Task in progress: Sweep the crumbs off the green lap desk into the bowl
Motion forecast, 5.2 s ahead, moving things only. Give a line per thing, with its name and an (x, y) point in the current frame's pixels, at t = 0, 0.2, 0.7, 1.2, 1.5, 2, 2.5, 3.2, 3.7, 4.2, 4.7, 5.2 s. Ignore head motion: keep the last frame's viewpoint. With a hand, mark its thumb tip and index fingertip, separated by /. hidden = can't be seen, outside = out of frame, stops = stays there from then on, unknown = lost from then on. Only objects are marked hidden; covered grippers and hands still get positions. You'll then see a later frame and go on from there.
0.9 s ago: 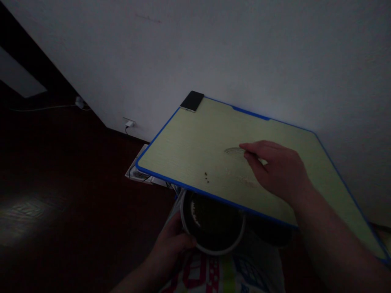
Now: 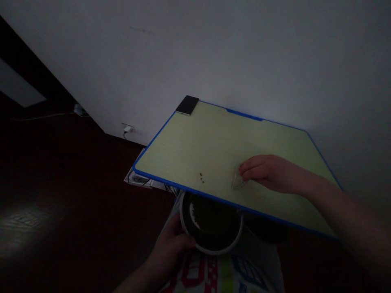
clear plastic protractor: (238, 177) (235, 172) (199, 176) (206, 190) (210, 192) (211, 194) (259, 192) (292, 191) (336, 190) (297, 180) (248, 169) (244, 186)
metal bowl of dark green beans: (211, 222) (210, 222) (204, 221) (207, 219) (208, 220) (208, 219) (202, 211) (195, 207) stops
metal bowl with white rice: (268, 230) (268, 230) (268, 230) (268, 230) (268, 230) (268, 230) (268, 230) (268, 230) (265, 229) (270, 241) (253, 237) (254, 237)
dark crumbs: (202, 178) (202, 178) (202, 178) (207, 191) hidden hidden hidden hidden hidden hidden hidden hidden
white rice grains: (244, 180) (244, 180) (244, 180) (244, 180) (244, 180) (244, 180) (244, 180) (244, 180) (244, 180) (244, 180) (244, 180) (241, 192)
left hand: (196, 243)/(199, 210) (196, 243)/(199, 210) (194, 243)/(196, 209) (196, 241)/(197, 207) (196, 239)/(198, 207) (196, 239)/(199, 207) (190, 219)/(188, 210) (206, 231)/(197, 223) (247, 219)/(244, 219) (243, 233)/(241, 225) (230, 233)/(222, 229) (233, 233)/(223, 228)
right hand: (248, 174)/(242, 185) (241, 165)/(233, 172) (211, 174)/(199, 177) (216, 190)/(204, 193) (219, 188)/(207, 193) (223, 189)/(209, 193) (270, 190)/(255, 186) (306, 191)/(288, 185) (349, 191)/(336, 185) (305, 178)/(291, 171) (253, 165)/(241, 162) (247, 181)/(234, 180)

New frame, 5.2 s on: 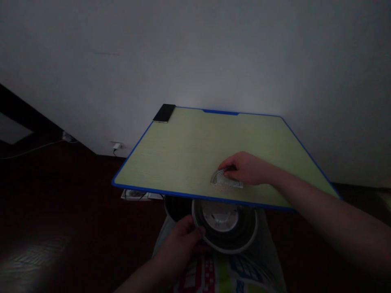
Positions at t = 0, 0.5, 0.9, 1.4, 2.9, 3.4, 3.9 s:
clear plastic protractor: (225, 179) (226, 190) (228, 192) (228, 181) (253, 193) (266, 194) (267, 194)
metal bowl with white rice: (225, 225) (226, 226) (226, 227) (226, 225) (242, 227) (259, 225) (260, 224)
white rice grains: (221, 186) (223, 197) (224, 199) hidden hidden hidden hidden
left hand: (214, 226)/(208, 223) (214, 228)/(208, 224) (215, 226)/(209, 223) (214, 226)/(210, 221) (230, 227)/(225, 221) (249, 227)/(242, 217) (245, 228)/(240, 223)
right hand: (226, 175)/(217, 175) (226, 184)/(215, 186) (228, 186)/(217, 187) (227, 177)/(218, 176) (252, 189)/(242, 186) (264, 189)/(255, 185) (264, 189)/(255, 186)

